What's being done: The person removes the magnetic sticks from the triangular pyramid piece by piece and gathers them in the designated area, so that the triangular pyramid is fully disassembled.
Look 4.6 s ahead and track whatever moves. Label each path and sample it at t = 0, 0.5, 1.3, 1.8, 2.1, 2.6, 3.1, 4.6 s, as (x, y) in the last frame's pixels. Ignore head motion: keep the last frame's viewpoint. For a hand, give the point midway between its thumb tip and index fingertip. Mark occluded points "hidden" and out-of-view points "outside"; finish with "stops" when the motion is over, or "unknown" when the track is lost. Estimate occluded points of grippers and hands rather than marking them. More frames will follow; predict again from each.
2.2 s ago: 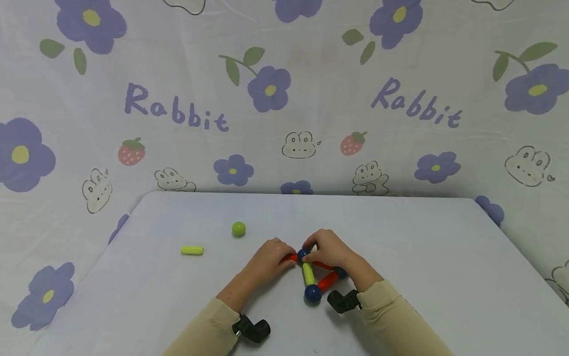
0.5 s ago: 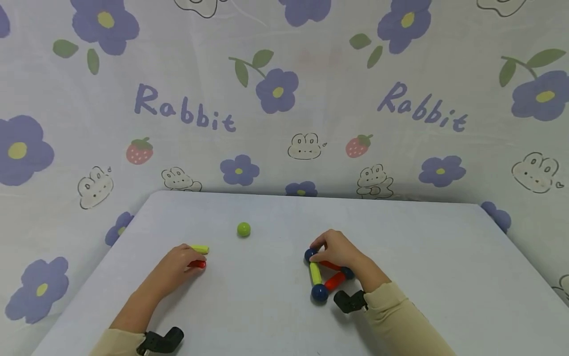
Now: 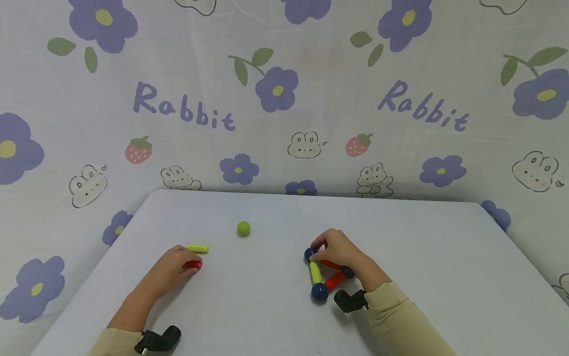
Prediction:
dark blue ball: (319, 292) (319, 292) (319, 292) (319, 292) (319, 291) (319, 292) (309, 288) (308, 287)
left hand: (212, 258) (218, 256) (287, 256) (316, 276) (321, 280) (323, 281) (316, 278) (313, 275)
right hand: (313, 246) (315, 244) (327, 257) (331, 266) (331, 271) (330, 273) (327, 272) (323, 276)

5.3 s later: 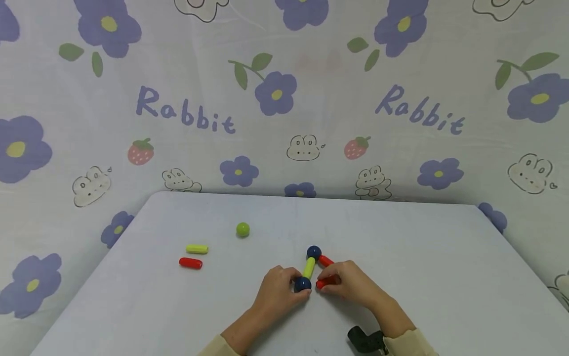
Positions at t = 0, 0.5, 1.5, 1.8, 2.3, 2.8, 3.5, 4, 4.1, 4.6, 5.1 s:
dark blue ball: (302, 285) (303, 286) (301, 285) (301, 286) (302, 285) (301, 285) (299, 283) (296, 283) (292, 282) (264, 278) (237, 275)
left hand: (309, 275) (309, 275) (308, 274) (308, 275) (307, 275) (307, 275) (305, 273) (303, 274) (300, 273) (274, 269) (250, 266)
right hand: (321, 275) (321, 276) (314, 265) (311, 259) (307, 261) (306, 266) (306, 265) (307, 265) (307, 264) (305, 265) (310, 266)

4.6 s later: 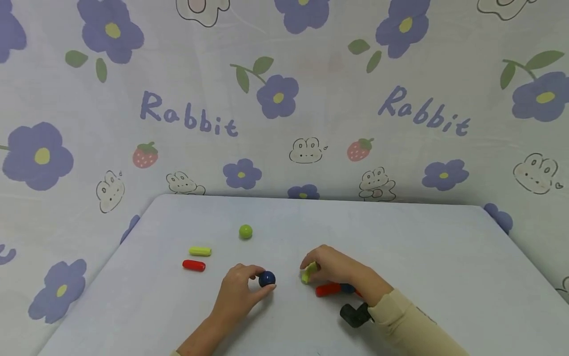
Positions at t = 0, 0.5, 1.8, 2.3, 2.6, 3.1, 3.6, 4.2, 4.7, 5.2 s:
dark blue ball: (267, 280) (240, 276) (252, 237) (259, 231) stops
left hand: (277, 271) (252, 268) (263, 231) (269, 226) (271, 225) (272, 226) (273, 226) (272, 225) (279, 226) (321, 262)
right hand: (308, 266) (313, 267) (336, 281) (336, 281) (336, 281) (337, 282) (338, 282) (345, 277) stops

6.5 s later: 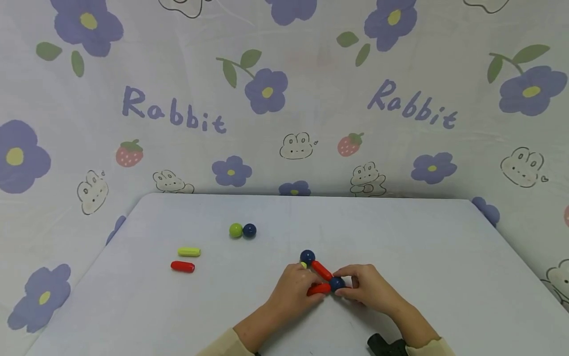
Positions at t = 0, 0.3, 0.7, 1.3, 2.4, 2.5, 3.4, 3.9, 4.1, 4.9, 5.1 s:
red magnetic stick: (319, 290) (319, 290) (317, 290) (307, 285) (231, 286) (222, 285) (170, 288) (171, 289) (173, 289) (174, 287) (178, 288)
left hand: (325, 280) (325, 280) (323, 281) (315, 276) (244, 276) (236, 276) (190, 279) (189, 279) (190, 280) (195, 277) (206, 276)
right hand: (333, 275) (333, 275) (333, 277) (336, 275) (336, 276) (336, 276) (335, 275) (335, 275) (336, 275) (322, 256) (316, 251)

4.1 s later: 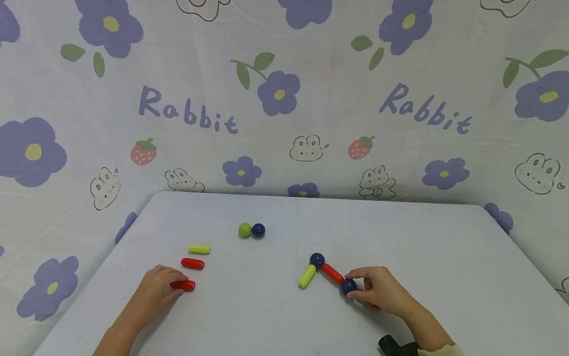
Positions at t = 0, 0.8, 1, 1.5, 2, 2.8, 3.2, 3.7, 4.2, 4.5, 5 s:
yellow-green magnetic stick: (307, 277) (307, 277) (307, 277) (307, 277) (306, 275) (295, 279) (293, 282) (288, 282) (274, 274) (274, 276) (252, 287)
dark blue ball: (317, 261) (317, 261) (317, 261) (316, 262) (316, 262) (311, 272) (308, 276) (305, 280) (312, 280) stops
red magnetic stick: (371, 305) (371, 305) (371, 305) (371, 305) (363, 297) hidden hidden (373, 288) (378, 285) stops
left hand: (200, 277) (205, 274) (216, 273) (279, 268) (311, 267) (302, 270) (300, 273) (296, 273) (284, 267) (284, 268) (263, 278)
right hand: (344, 277) (331, 257) (325, 252) (320, 253) (317, 253) (312, 263) (309, 267) (307, 271) (314, 270) stops

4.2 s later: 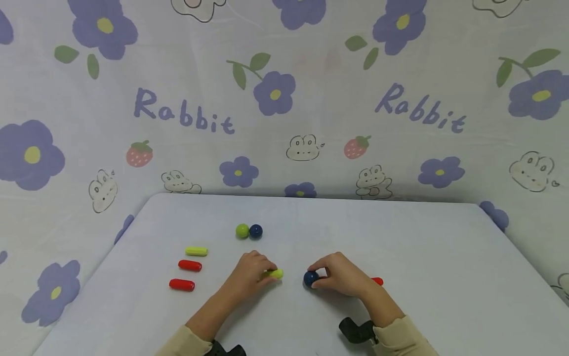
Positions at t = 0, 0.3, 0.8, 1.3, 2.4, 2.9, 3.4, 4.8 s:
yellow-green magnetic stick: (273, 274) (273, 275) (251, 286) (212, 305) (178, 303) stops
dark blue ball: (311, 279) (311, 279) (310, 278) (310, 278) (310, 279) (310, 279) (310, 279) (296, 268)
left hand: (283, 266) (282, 267) (263, 278) (228, 296) (197, 293) (199, 293) (253, 284) (306, 261)
right hand: (312, 269) (312, 269) (312, 269) (311, 268) (316, 268) (330, 271) (334, 275) (336, 272)

